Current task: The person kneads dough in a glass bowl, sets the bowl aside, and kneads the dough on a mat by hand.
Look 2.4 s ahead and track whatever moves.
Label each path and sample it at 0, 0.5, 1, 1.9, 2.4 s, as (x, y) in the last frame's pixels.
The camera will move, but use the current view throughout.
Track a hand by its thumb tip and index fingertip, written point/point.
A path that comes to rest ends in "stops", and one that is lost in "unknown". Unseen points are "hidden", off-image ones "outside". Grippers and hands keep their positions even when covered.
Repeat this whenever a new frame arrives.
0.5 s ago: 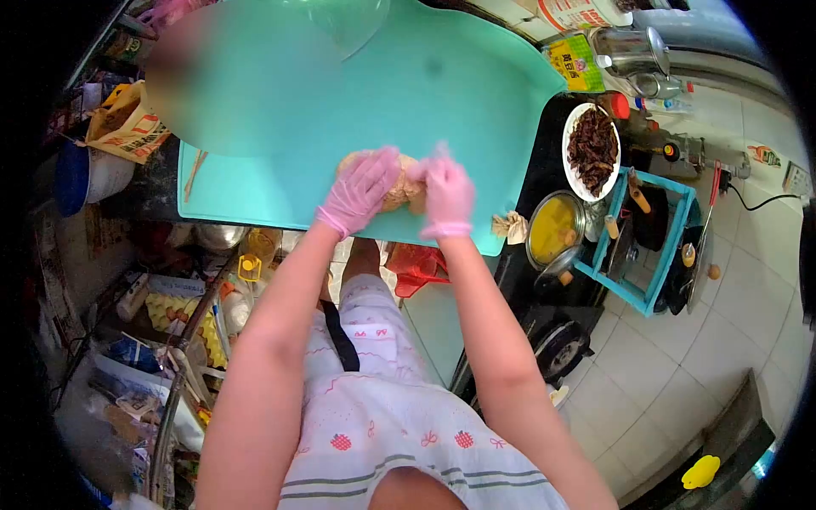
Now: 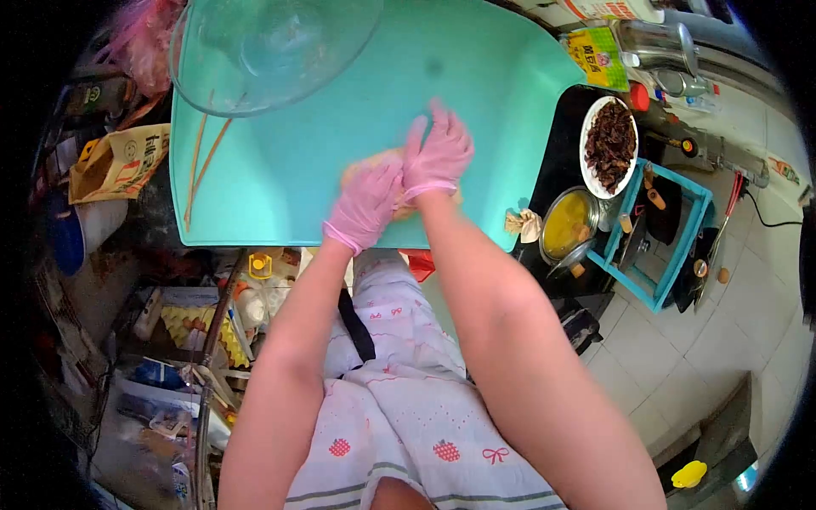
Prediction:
lump of pale dough: (400, 185) (395, 172) (412, 162) (398, 182) (395, 187)
right hand: (417, 123)/(440, 100) (424, 81)/(452, 55) (435, 53)/(466, 31) (390, 142)/(436, 110) (424, 168)/(427, 153)

